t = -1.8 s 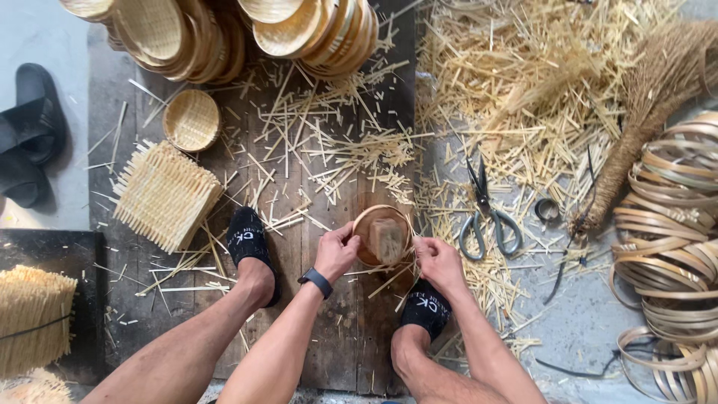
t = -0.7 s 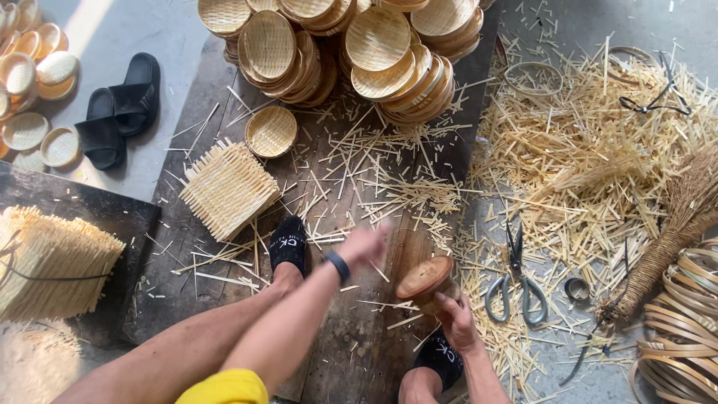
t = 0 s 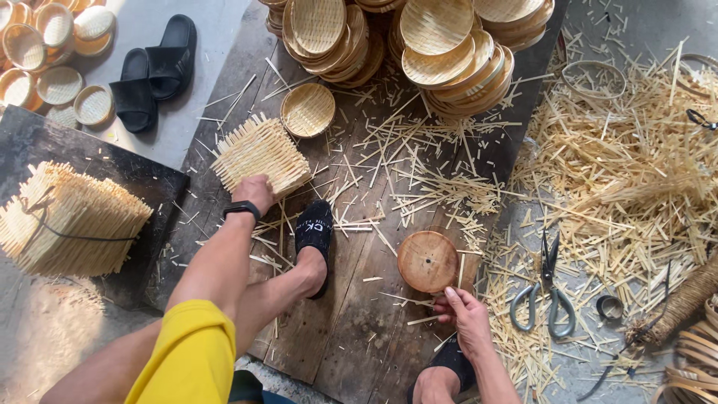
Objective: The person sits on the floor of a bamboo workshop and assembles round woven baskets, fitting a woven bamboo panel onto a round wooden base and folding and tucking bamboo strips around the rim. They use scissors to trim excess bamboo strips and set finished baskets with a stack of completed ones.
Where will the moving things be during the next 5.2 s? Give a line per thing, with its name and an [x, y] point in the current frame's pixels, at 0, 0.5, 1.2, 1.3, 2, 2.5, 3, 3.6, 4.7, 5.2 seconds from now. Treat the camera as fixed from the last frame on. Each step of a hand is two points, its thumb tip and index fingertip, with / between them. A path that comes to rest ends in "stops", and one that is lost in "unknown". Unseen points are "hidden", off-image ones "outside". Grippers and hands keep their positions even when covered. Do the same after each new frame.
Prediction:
woven bamboo panel: [261, 157] [318, 159] [439, 241] [442, 259] [430, 259] stops
woven bamboo panel: hidden [310, 160] [370, 191] stops
bamboo hoop: hidden hidden hidden hidden hidden hidden hidden hidden [530, 379] [497, 383]
bunch of bamboo hoops: hidden hidden hidden hidden hidden hidden outside outside [586, 390] [586, 390]
left hand: [272, 187]/[268, 179] [307, 183]/[309, 187] [412, 267]/[429, 264] [413, 295]/[434, 286] [401, 243]/[389, 232] [405, 250]/[396, 247] [396, 243]/[373, 222] [384, 243]/[370, 226] [516, 308]/[528, 316] [493, 272]/[473, 318]
right hand: [451, 291]/[443, 293] [476, 287]/[465, 285] [490, 287]/[474, 275] [478, 281]/[474, 271] [457, 275]/[461, 271] [466, 274]/[472, 270] outside outside [549, 362]/[562, 349] [500, 326]/[502, 322]

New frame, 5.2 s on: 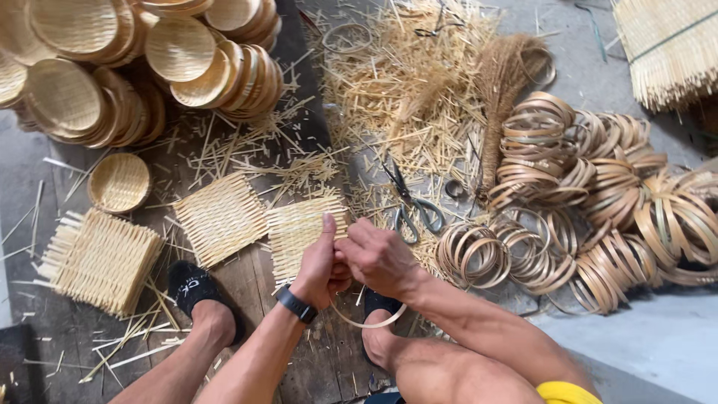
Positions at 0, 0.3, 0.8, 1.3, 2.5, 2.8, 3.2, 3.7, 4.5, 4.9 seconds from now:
bamboo hoop: [368, 290] [357, 270] [361, 269] [316, 243] [307, 242] [307, 241] [306, 243] [307, 243] [314, 244] [314, 244]
left hand: [322, 215]/[328, 257] [308, 212]/[328, 234] [324, 219]/[312, 239] [283, 228]/[280, 226] [281, 241]/[274, 237] [281, 242]/[273, 238] [280, 244]/[272, 241] [282, 239]/[275, 233] [305, 209]/[307, 204] [305, 209]/[307, 205]
right hand: [345, 249]/[344, 245] [349, 232]/[354, 218] [360, 221]/[365, 246] [344, 220]/[346, 218] [329, 227]/[331, 221] [327, 226]/[330, 220] [324, 228]/[327, 221] [325, 223]/[328, 222] [311, 262]/[313, 277] [307, 262]/[310, 274]

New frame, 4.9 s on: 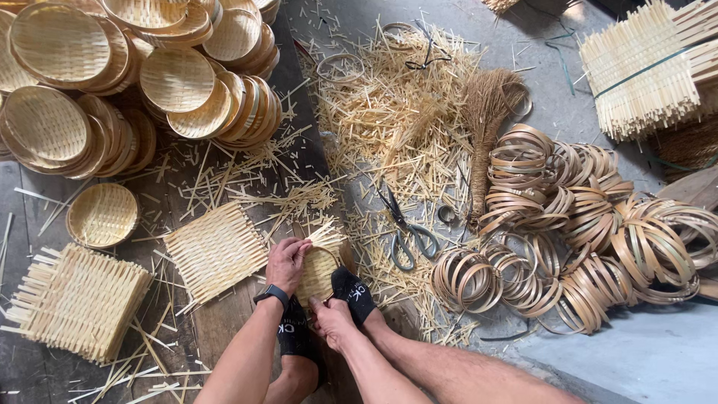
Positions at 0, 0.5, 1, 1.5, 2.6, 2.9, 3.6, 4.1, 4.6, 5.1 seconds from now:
round wooden mold: hidden hidden hidden [323, 267] [326, 260] [337, 261] stops
large metal scissors: [404, 229] [404, 229] [404, 229] [404, 229] [403, 270] [377, 259] [396, 275] [385, 264] [387, 254] [378, 251]
woven bamboo panel: [316, 273] [315, 272] [313, 272] [325, 271] [324, 266] [336, 266] [334, 265] stops
left hand: [309, 242]/[310, 237] [308, 239]/[307, 239] [310, 232]/[309, 236] [321, 283]/[322, 281] [340, 274]/[316, 242] [341, 282]/[333, 245] [337, 283]/[333, 247] [355, 278]/[332, 251] [351, 276]/[326, 248] [336, 280]/[330, 250]
right hand: [309, 295]/[312, 308] [325, 273]/[328, 288] [318, 243]/[334, 255] [433, 246]/[438, 240] [398, 279]/[412, 270] [383, 271]/[401, 253] [386, 288]/[398, 297] [398, 268]/[406, 266] [396, 256]/[405, 248] [391, 259]/[401, 245]

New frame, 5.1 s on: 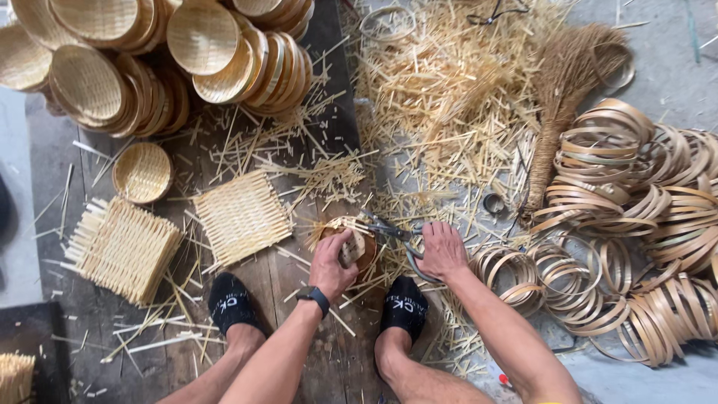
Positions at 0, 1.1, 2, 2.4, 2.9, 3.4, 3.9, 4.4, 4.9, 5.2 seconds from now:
round wooden mold: [349, 247] [347, 249] [344, 249] [345, 251] [348, 254] [346, 253] [347, 255] [355, 272] [349, 266] [350, 266]
large metal scissors: [405, 237] [406, 246] [398, 241] [400, 240] [389, 236] [387, 240] [437, 214] stops
woven bamboo panel: [347, 247] [347, 249] [345, 251] [347, 252] [349, 255] [347, 255] [347, 259] [355, 272] [349, 269] [349, 269]
left hand: [350, 265]/[348, 232] [341, 271]/[355, 242] [354, 266]/[334, 227] [349, 264]/[341, 232] [354, 269]/[362, 240] [352, 270]/[363, 253] [332, 234]/[324, 230] [343, 243]/[341, 237] [332, 269]/[337, 268] [330, 264]/[333, 260]
right hand: [416, 249]/[429, 235] [419, 250]/[428, 244] [415, 247]/[422, 236] [413, 249]/[423, 236] [411, 243]/[418, 232] [404, 249]/[417, 235] [424, 238]/[455, 223] [373, 256]/[372, 257] [369, 273]/[368, 277] [374, 264]/[371, 275]

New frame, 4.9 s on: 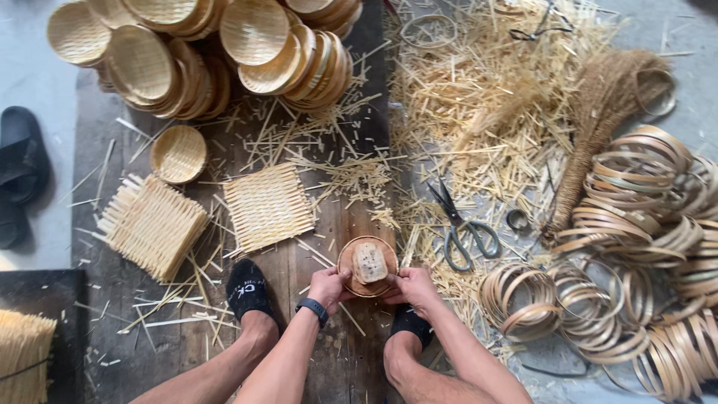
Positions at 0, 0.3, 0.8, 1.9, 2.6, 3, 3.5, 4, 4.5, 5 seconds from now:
round wooden mold: [368, 266] [369, 266] [381, 269] [357, 253] [354, 251] [354, 251] hidden hidden hidden hidden
woven bamboo panel: hidden hidden hidden hidden [239, 181] [209, 174] [356, 253] stops
bamboo hoop: hidden hidden hidden hidden hidden hidden hidden hidden [579, 328] [486, 308]
left hand: [351, 267]/[356, 267] [350, 261]/[353, 258] [362, 239]/[366, 240] [315, 237]/[305, 215] [254, 211]/[255, 212] [241, 209]/[242, 207] [329, 255]/[314, 243] [327, 251]/[314, 241] [309, 238]/[287, 225] [382, 227]/[391, 229]
right hand: [388, 274]/[386, 279] [395, 266]/[389, 277] [384, 274]/[386, 269] [373, 260]/[374, 250] [393, 248]/[387, 247] [398, 244]/[386, 246] [380, 252]/[384, 250] [435, 252]/[446, 244] [576, 317]/[590, 314] [504, 306]/[491, 311]

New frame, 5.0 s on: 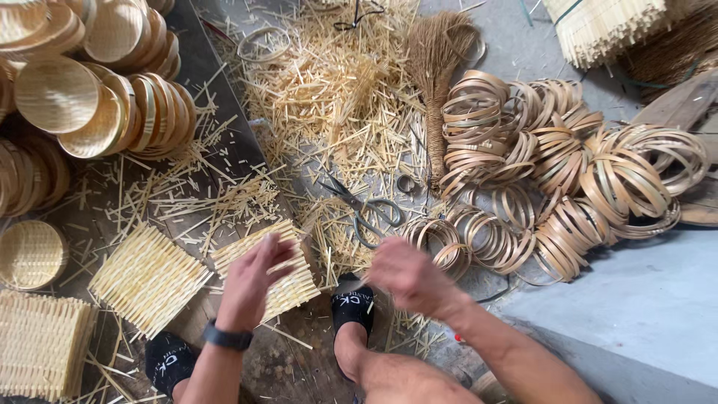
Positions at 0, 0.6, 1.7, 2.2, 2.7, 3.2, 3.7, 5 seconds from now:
bamboo hoop: [376, 275] [277, 310] [266, 279] [265, 275] [262, 277] [262, 277] [268, 273] hidden
left hand: [260, 243]/[274, 241] [205, 293]/[229, 279] [233, 283]/[227, 268] [234, 282]/[226, 279] [233, 281]/[226, 276] [233, 274]/[227, 271] [252, 243]/[254, 240] [267, 300]/[269, 286]
right hand: [389, 267]/[380, 276] [294, 255]/[290, 275] [286, 259]/[289, 253] [288, 256]/[289, 248] [283, 256]/[287, 249] [282, 256]/[286, 252] [268, 298]/[273, 306] [369, 239]/[380, 218]

